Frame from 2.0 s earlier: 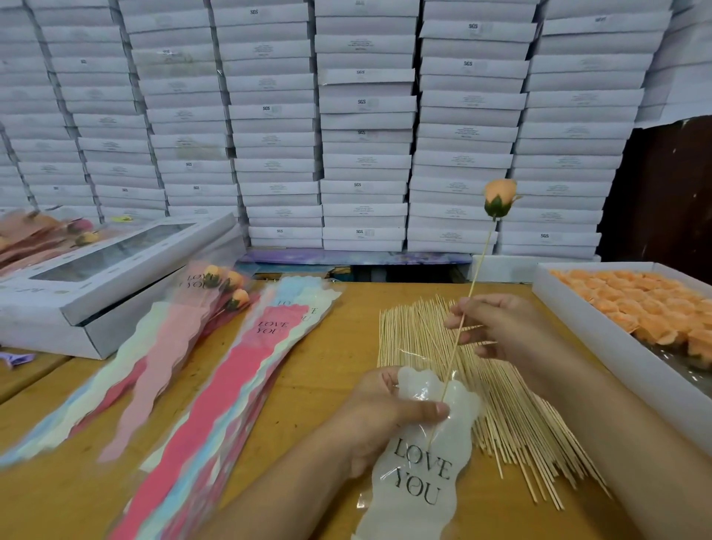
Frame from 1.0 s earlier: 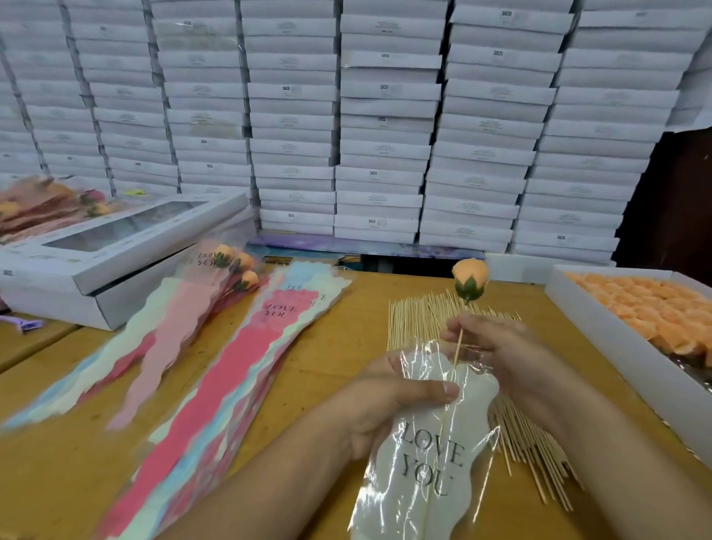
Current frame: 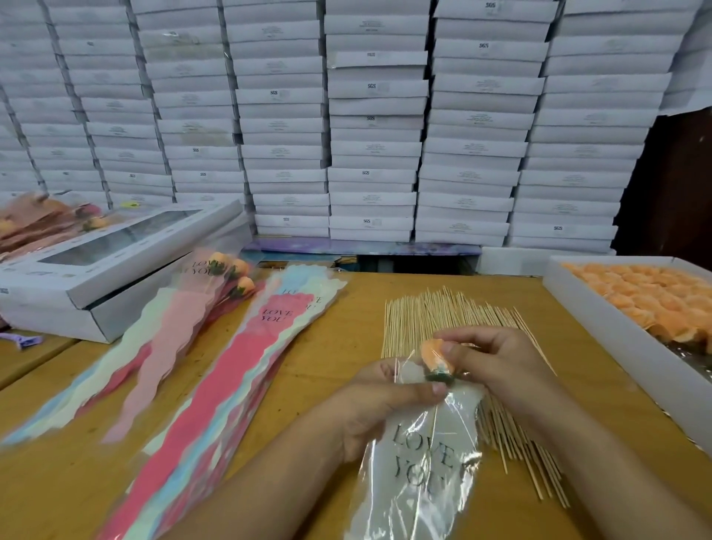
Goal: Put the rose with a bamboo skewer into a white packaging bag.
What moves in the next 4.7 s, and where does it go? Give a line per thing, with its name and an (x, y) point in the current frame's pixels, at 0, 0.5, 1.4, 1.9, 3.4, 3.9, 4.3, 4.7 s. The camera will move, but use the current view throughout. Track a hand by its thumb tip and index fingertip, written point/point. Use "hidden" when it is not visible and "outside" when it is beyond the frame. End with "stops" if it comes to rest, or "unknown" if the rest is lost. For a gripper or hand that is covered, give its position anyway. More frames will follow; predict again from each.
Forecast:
orange rose on a bamboo skewer: (438, 361) (434, 368) (407, 426) (410, 378) (523, 268) (532, 230) (538, 211) (254, 192)
white LOVE YOU packaging bag: (421, 468) (416, 465) (383, 470) (417, 461) (453, 368) (460, 334) (457, 305) (263, 273)
left hand: (448, 401)/(444, 384) (440, 375)/(438, 367) (402, 344)/(413, 345) (384, 318)/(393, 324) (471, 411)/(467, 412) (452, 394)/(453, 402) (423, 374)/(421, 369) (284, 294)/(289, 302)
right hand: (439, 347)/(432, 338) (444, 336)/(428, 333) (436, 347)/(421, 314) (409, 388)/(406, 360) (487, 322)/(480, 316) (458, 331)/(449, 332) (487, 311)/(470, 314) (491, 316)/(475, 313)

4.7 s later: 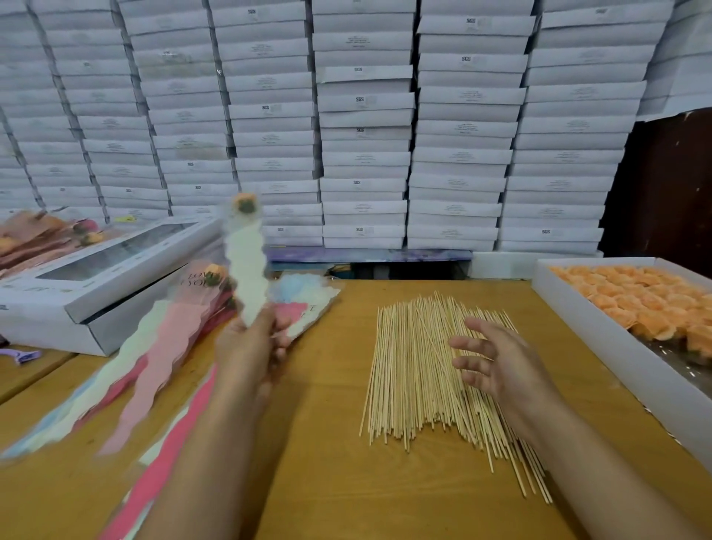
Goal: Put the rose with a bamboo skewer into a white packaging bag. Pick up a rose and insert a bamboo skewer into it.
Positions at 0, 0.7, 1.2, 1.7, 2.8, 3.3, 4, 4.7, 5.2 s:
orange rose on a bamboo skewer: (246, 205) (243, 283) (248, 293) stops
white LOVE YOU packaging bag: (251, 284) (144, 353) (175, 359) stops
orange rose head: hidden hidden hidden hidden hidden hidden hidden (419, 371) (355, 342)
left hand: (276, 303)/(281, 311) (128, 399)/(119, 424) (174, 357)/(163, 354) (334, 320)/(325, 299) unknown
right hand: (475, 320)/(461, 317) (471, 329)/(457, 322) (474, 333)/(459, 322) (475, 335)/(461, 323) unknown

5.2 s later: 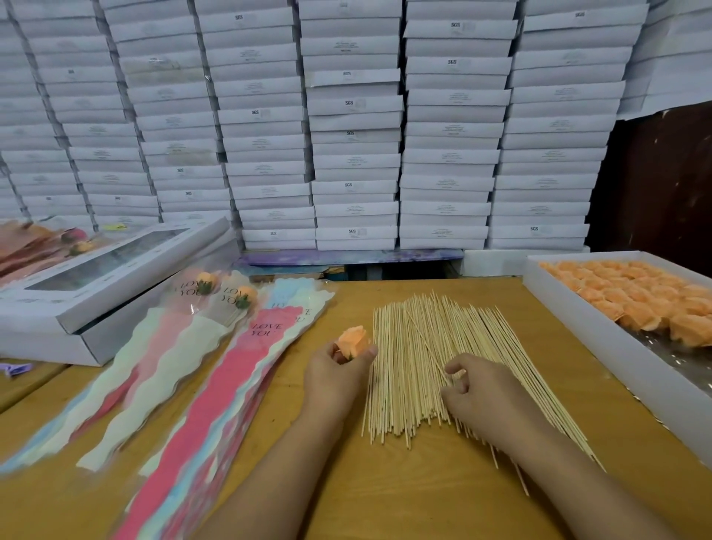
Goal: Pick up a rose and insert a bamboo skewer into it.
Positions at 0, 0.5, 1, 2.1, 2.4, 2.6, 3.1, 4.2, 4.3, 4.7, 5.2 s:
orange rose head: (353, 343) (328, 329) (311, 325) (311, 325) (313, 325) (314, 325) (313, 326) (314, 327) (315, 328) (314, 323) (334, 286)
bamboo skewer: hidden (457, 343) (446, 354) (440, 360) (440, 359) (441, 359) (441, 360) (441, 362) (442, 363) (441, 368) (452, 390)
left hand: (373, 343)/(358, 345) (346, 324)/(349, 332) (325, 316)/(334, 323) (322, 316)/(331, 322) (325, 317)/(333, 324) (325, 318)/(333, 324) (325, 319)/(332, 325) (327, 322)/(335, 327) (327, 322)/(335, 327) (326, 317)/(333, 323) (325, 305)/(329, 324)
right hand: (440, 385)/(441, 368) (478, 364)/(463, 357) (509, 371)/(496, 374) (508, 375)/(488, 375) (493, 380)/(492, 380) (493, 375)/(497, 383) (484, 376)/(495, 380) (484, 372)/(485, 383) (487, 371)/(486, 386) (480, 378)/(486, 404) (472, 418)/(468, 424)

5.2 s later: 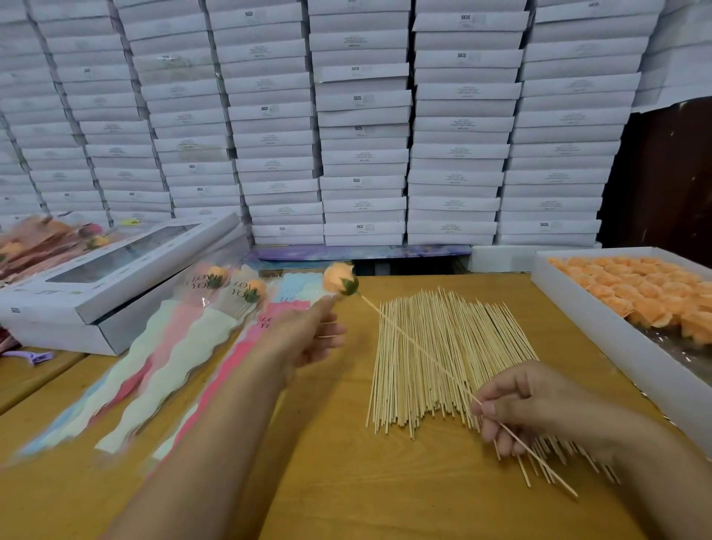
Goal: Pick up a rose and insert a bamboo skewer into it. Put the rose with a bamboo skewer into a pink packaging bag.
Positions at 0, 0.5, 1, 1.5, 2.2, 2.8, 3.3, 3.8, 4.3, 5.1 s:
orange rose head: (340, 279) (386, 216) (398, 211) (397, 216) (373, 229) (419, 212) (411, 213) (410, 222) (461, 190) (455, 149)
bamboo skewer: (456, 383) (468, 339) (476, 337) (466, 346) (457, 355) (475, 349) (464, 348) (463, 354) (486, 323) (461, 280)
pink LOVE YOU packaging bag: (218, 382) (221, 386) (213, 375) (378, 425) (459, 458) (453, 458) (450, 463) (439, 464) (430, 467) (429, 468)
left hand: (331, 298)/(336, 317) (251, 356)/(226, 367) (216, 342)/(218, 351) (382, 366)/(382, 344) (439, 384)/(434, 372) (437, 373)/(443, 370) (433, 357)/(450, 365) (434, 377)/(433, 371) (454, 394)/(428, 373) (447, 385)/(430, 375)
right hand: (475, 410)/(471, 416) (490, 382)/(477, 382) (489, 376)/(477, 374) (476, 386)/(458, 378) (470, 394)/(456, 393) (478, 377)/(464, 369) (472, 384)/(458, 374) (470, 385)/(455, 373) (483, 344)/(471, 336) (457, 306)/(451, 300)

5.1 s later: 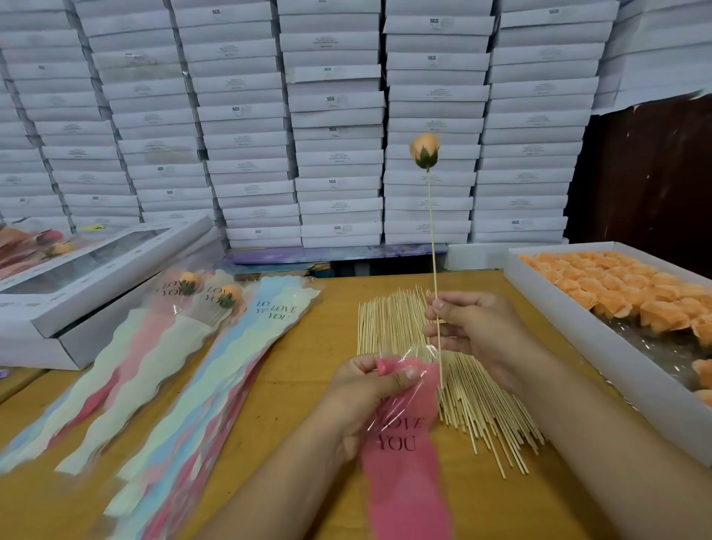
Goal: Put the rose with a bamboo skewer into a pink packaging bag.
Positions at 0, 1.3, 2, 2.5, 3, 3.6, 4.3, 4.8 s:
orange rose head: (425, 150) (449, 183) (437, 209) (428, 246) (414, 283) (411, 307) (422, 343) (410, 360)
bamboo skewer: (435, 278) (434, 307) (429, 352) (419, 387) (425, 415) (419, 428) (418, 443) (409, 460)
left hand: (424, 384)/(408, 374) (435, 396)/(428, 382) (435, 399)/(429, 379) (429, 389)/(425, 372) (431, 393)/(423, 377) (429, 386)/(423, 368) (427, 396)/(424, 385) (422, 376)/(408, 371)
right hand: (432, 305)/(426, 299) (423, 309)/(416, 313) (425, 284)/(417, 291) (413, 326)/(405, 332) (409, 328)/(403, 337) (401, 337)/(399, 347) (419, 328)/(414, 321) (413, 348)/(410, 347)

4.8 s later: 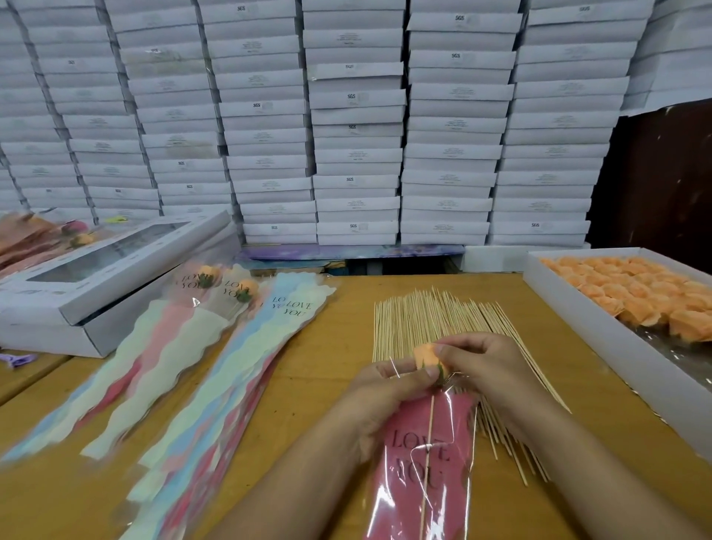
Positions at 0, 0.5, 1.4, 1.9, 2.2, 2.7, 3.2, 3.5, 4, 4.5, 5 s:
orange rose head: (429, 361) (434, 381) (420, 431) (417, 386) (459, 336) (471, 316) (494, 284) (458, 267) (524, 256) (286, 200) (232, 263)
bamboo skewer: (427, 462) (422, 471) (398, 499) (445, 457) (455, 399) (470, 375) (487, 322) (456, 304) hidden hidden hidden
pink LOVE YOU packaging bag: (423, 470) (419, 463) (397, 474) (428, 456) (441, 435) (457, 418) (461, 395) (442, 381) (453, 362) (238, 287) (188, 329)
left hand: (443, 378)/(427, 372) (439, 371)/(422, 362) (417, 348)/(432, 358) (382, 319)/(398, 321) (456, 387)/(458, 386) (463, 432)/(472, 424) (472, 445)/(474, 434) (463, 409)/(461, 401) (439, 417)/(439, 417) (231, 330)/(227, 331) (182, 365)/(179, 354)
right hand: (433, 349)/(431, 347) (444, 335)/(426, 359) (416, 370)/(413, 404) (416, 394)/(414, 367) (453, 334)/(449, 333) (472, 323)/(463, 325) (476, 330)/(470, 337) (443, 357)/(433, 358) (477, 330)/(466, 333) (487, 333)/(473, 332) (486, 337)/(471, 330)

